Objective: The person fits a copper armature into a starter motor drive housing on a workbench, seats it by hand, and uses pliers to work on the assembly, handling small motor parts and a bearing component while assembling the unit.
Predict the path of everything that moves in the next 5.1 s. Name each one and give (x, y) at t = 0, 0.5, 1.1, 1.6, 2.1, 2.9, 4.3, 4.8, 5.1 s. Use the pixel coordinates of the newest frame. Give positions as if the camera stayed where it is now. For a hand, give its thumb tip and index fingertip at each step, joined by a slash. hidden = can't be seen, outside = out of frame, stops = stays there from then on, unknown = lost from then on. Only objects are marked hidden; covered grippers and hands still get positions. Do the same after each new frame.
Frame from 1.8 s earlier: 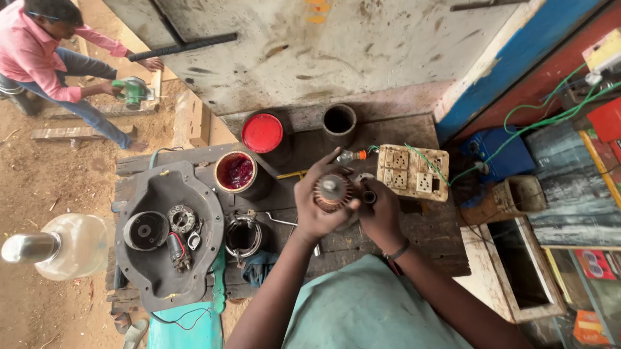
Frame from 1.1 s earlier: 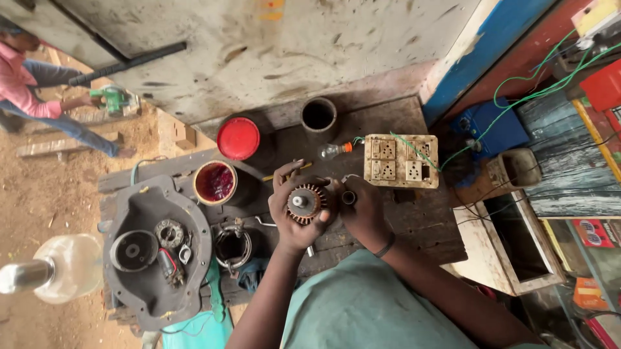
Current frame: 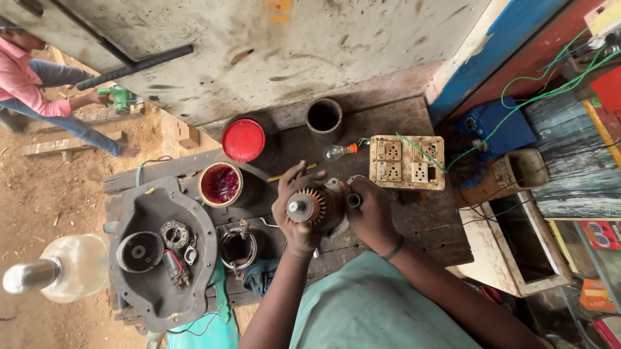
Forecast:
copper armature: (309, 207) (312, 209) (323, 220) (337, 229) (332, 227) (354, 232) (318, 210) (322, 208) (324, 208)
starter motor drive housing: (340, 204) (341, 201) (343, 186) (325, 185) (304, 185) (313, 200) (329, 235) (335, 234) (336, 236)
left hand: (306, 222)/(320, 183) (285, 232)/(319, 174) (338, 207)/(329, 191) (307, 195)/(322, 187) (301, 193)/(318, 187) (298, 196)/(316, 187) (330, 228)/(330, 187) (340, 220)/(325, 194) (340, 223)/(324, 196)
right hand: (341, 185)/(354, 197) (344, 184)/(356, 198) (343, 183)/(344, 183) (344, 195)/(347, 200) (345, 192)/(348, 195) (369, 225)/(374, 226) (356, 185)/(354, 183) (358, 182)/(352, 178) (356, 184)/(354, 177)

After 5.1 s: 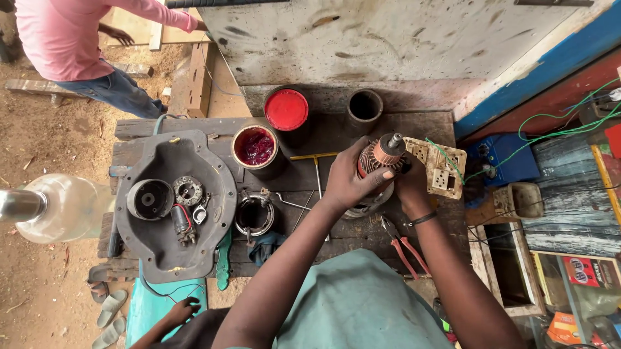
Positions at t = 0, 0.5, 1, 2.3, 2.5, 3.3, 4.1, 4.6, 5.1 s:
copper armature: (381, 159) (379, 156) (377, 155) (376, 159) (376, 158) (361, 162) (368, 176) (366, 170) (362, 178)
starter motor drive housing: (369, 201) (362, 197) (362, 197) (362, 197) (362, 197) (362, 197) (388, 167) (380, 182) (385, 187)
red-handled pliers: (402, 245) (395, 237) (419, 241) (401, 237) (393, 235) (416, 229) (413, 235) stops
left hand: (394, 175)/(373, 155) (380, 171)/(379, 140) (382, 163)/(379, 142) (384, 173)/(376, 144) (389, 183)/(375, 143) (345, 161)/(324, 119) (387, 189)/(359, 160) (379, 191)/(360, 155) (382, 190)/(352, 161)
right hand: (388, 162)/(386, 156) (392, 251)/(409, 227) (416, 263)/(421, 232) (402, 263)/(401, 216) (401, 265)/(403, 216) (413, 260)/(426, 217) (402, 219)/(407, 204) (384, 191)/(382, 175) (387, 195)/(386, 179)

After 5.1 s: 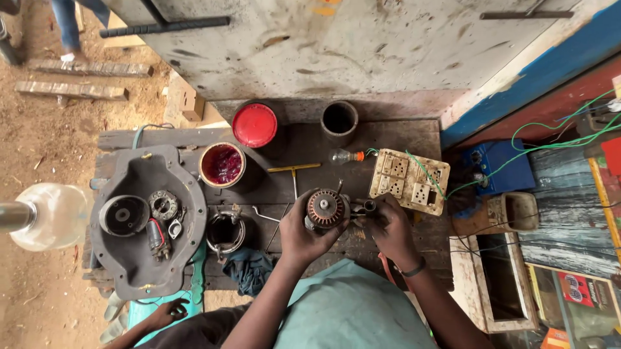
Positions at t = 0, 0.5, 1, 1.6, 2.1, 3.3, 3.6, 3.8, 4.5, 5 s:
left hand: (345, 221)/(315, 190) (348, 220)/(318, 188) (344, 221)/(321, 189) (330, 231)/(315, 185) (343, 229)/(313, 186) stops
right hand: (360, 220)/(358, 203) (366, 221)/(365, 207) (363, 219)/(370, 204) (361, 218)/(369, 202) (365, 221)/(370, 205) (383, 206)/(360, 203) (374, 208)/(364, 199) (374, 208)/(360, 203) (365, 222)/(368, 206) (363, 220)/(364, 207)

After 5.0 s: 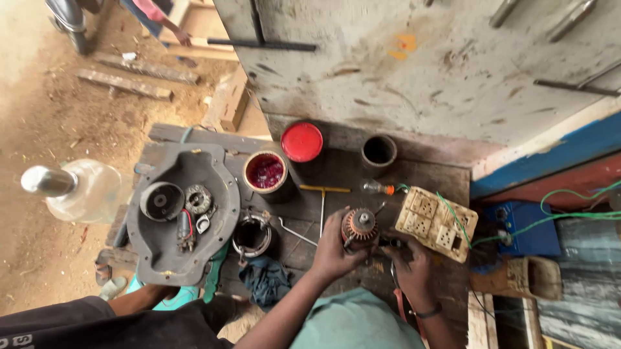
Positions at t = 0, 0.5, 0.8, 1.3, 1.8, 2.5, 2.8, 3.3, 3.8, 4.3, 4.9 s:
copper armature: (359, 226) (360, 231) (361, 221) (345, 191) (327, 154) (326, 154) (329, 155) (334, 161) (363, 198) (368, 215) (364, 223)
starter motor drive housing: (378, 244) (380, 246) (380, 243) (359, 228) (355, 223) (358, 227) (358, 227) (353, 226) (362, 235) (368, 238) (372, 237)
left hand: (369, 250)/(350, 210) (377, 247)/(358, 215) (381, 238)/(359, 208) (364, 214)/(350, 190) (336, 166)/(331, 160) (337, 166)/(333, 160) (338, 169)/(333, 159) (348, 177)/(338, 163) (381, 219)/(364, 195) (383, 234)/(367, 206) (363, 248)/(359, 211)
right hand: (387, 248)/(390, 236) (391, 251)/(389, 239) (394, 250)/(394, 236) (385, 231)/(393, 214) (375, 194)/(383, 171) (375, 191)/(381, 168) (373, 191)/(380, 169) (370, 201)/(380, 180) (388, 226)/(396, 213) (388, 235)/(394, 222) (390, 240)/(395, 227)

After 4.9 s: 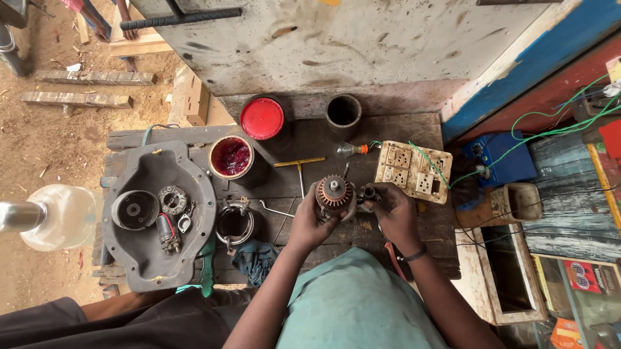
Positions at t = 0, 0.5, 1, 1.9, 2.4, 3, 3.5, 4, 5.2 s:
starter motor drive housing: (351, 204) (353, 206) (356, 206) (333, 203) (317, 198) stops
solenoid with red wire: (168, 233) (168, 233) (168, 233) (168, 233) (168, 233) (168, 222) (165, 254) (144, 263) (161, 266)
round metal end cap: (135, 209) (135, 209) (135, 209) (135, 209) (135, 209) (135, 209) (135, 209) (135, 209) (171, 209)
brush holder ring: (172, 200) (172, 200) (172, 200) (172, 200) (172, 200) (172, 200) (172, 200) (177, 209) (186, 196)
left hand: (340, 217)/(329, 182) (338, 216)/(323, 183) (339, 219)/(323, 183) (331, 217)/(308, 188) (212, 238)/(215, 230) (180, 227)/(161, 228) (175, 247)/(160, 255) (139, 259)/(136, 266) (153, 265)/(156, 272)
right hand: (367, 203)/(368, 189) (368, 204)/(370, 189) (368, 206)/(371, 189) (369, 206)/(373, 187) (364, 213)/(373, 193) (365, 243)/(367, 243) (210, 219)/(209, 218) (181, 216)/(184, 208) (189, 216)/(178, 216)

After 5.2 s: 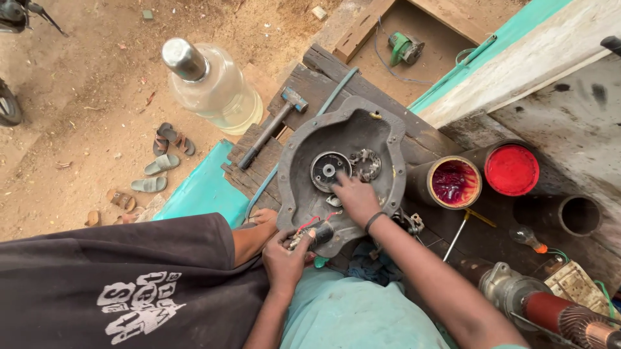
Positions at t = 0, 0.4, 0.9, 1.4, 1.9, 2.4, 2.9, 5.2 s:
solenoid with red wire: (312, 236) (315, 238) (311, 238) (311, 238) (297, 242) (293, 238) (290, 230) (312, 201)
round metal end cap: (331, 171) (352, 159) (377, 202) (362, 174) (331, 171) stops
left hand: (312, 233)/(301, 234) (311, 238)/(305, 241) (298, 235)/(307, 234) (300, 240)/(306, 236) (285, 238)/(294, 239) (282, 236)/(295, 242) (285, 232)/(296, 228) (372, 227)/(355, 236)
right hand: (346, 194)/(337, 185) (364, 170)/(364, 166) (403, 212)/(400, 213) (372, 184)/(364, 176) (360, 260)/(347, 251) (449, 346)/(443, 338) outside/(559, 347) unknown

